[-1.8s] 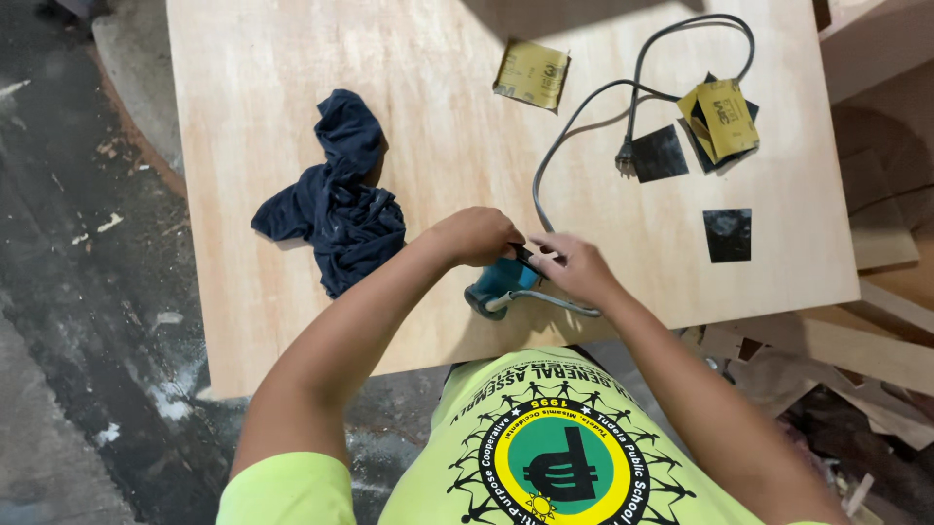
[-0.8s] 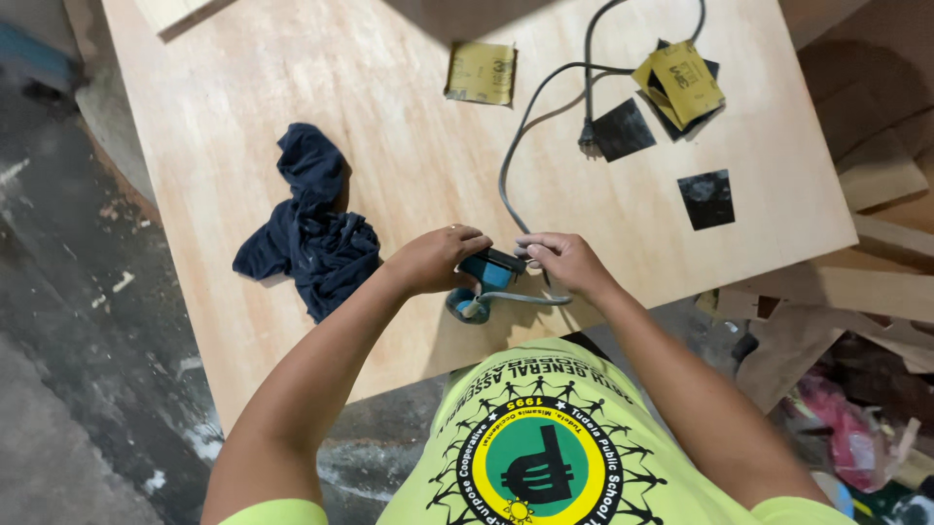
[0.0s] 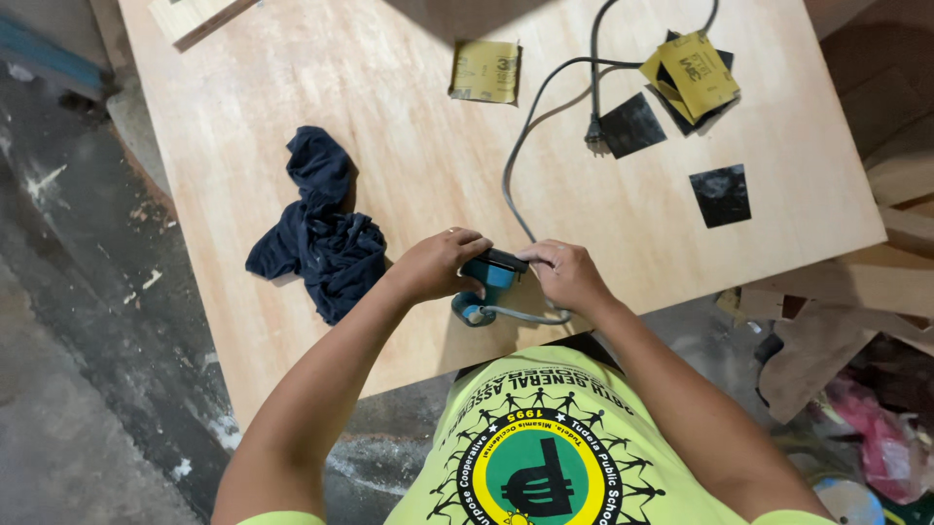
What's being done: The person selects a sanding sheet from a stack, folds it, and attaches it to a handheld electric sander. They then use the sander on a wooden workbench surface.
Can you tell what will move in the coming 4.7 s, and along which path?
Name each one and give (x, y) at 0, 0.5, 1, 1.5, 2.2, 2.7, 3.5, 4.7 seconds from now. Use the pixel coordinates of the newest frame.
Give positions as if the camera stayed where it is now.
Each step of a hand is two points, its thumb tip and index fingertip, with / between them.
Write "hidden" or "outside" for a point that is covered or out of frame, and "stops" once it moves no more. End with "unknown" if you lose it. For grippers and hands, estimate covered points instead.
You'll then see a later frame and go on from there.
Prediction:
right hand: (532, 260)/(517, 259) (499, 300)/(497, 245) (501, 289)/(492, 244) (503, 292)/(498, 239) (496, 290)/(487, 238) (490, 288)/(484, 255) (493, 289)/(487, 261) (495, 290)/(491, 252)

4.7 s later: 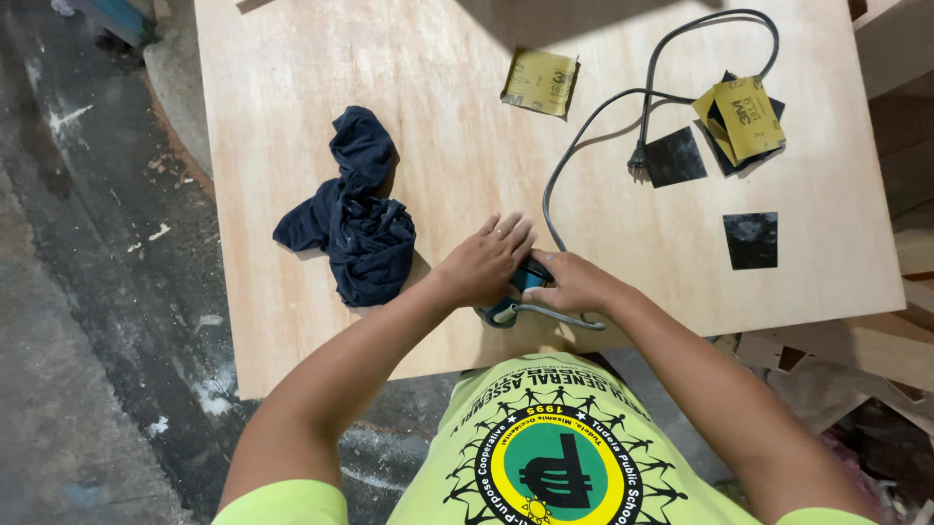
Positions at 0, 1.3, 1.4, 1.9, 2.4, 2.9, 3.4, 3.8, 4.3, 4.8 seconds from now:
left hand: (512, 298)/(531, 240) (519, 299)/(519, 260) (519, 297)/(519, 259) (520, 295)/(522, 254) (515, 291)/(521, 261) (514, 290)/(519, 263) (508, 284)/(518, 243) (508, 285)/(511, 235) (471, 260)/(462, 202) (511, 291)/(483, 243)

